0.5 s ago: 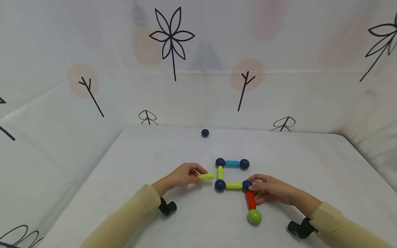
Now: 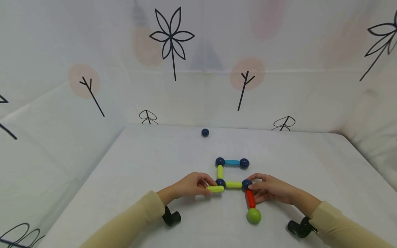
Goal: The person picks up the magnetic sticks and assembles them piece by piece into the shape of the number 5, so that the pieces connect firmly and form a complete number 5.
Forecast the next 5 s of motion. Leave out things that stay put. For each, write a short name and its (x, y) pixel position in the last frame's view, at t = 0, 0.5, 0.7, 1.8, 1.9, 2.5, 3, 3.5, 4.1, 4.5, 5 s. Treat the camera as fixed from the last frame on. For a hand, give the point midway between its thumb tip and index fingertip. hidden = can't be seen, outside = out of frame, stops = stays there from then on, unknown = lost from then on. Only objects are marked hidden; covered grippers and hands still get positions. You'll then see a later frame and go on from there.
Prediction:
lime green magnetic stick: (215, 189) (226, 200) (231, 205) (238, 213) stops
left hand: (220, 191) (230, 201) (235, 207) (241, 213) (240, 212) (232, 200) (225, 187) (217, 174) (210, 161) (209, 153) (209, 144)

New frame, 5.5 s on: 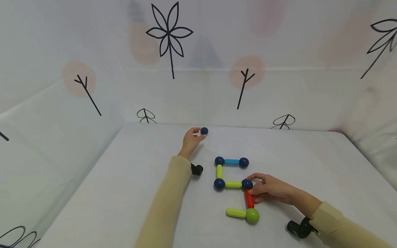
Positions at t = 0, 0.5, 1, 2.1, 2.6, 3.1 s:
dark blue magnetic ball: (204, 131) (204, 131) (210, 140) (204, 151) (202, 163) (207, 179)
left hand: (209, 132) (212, 129) (218, 138) (212, 151) (210, 164) (216, 181)

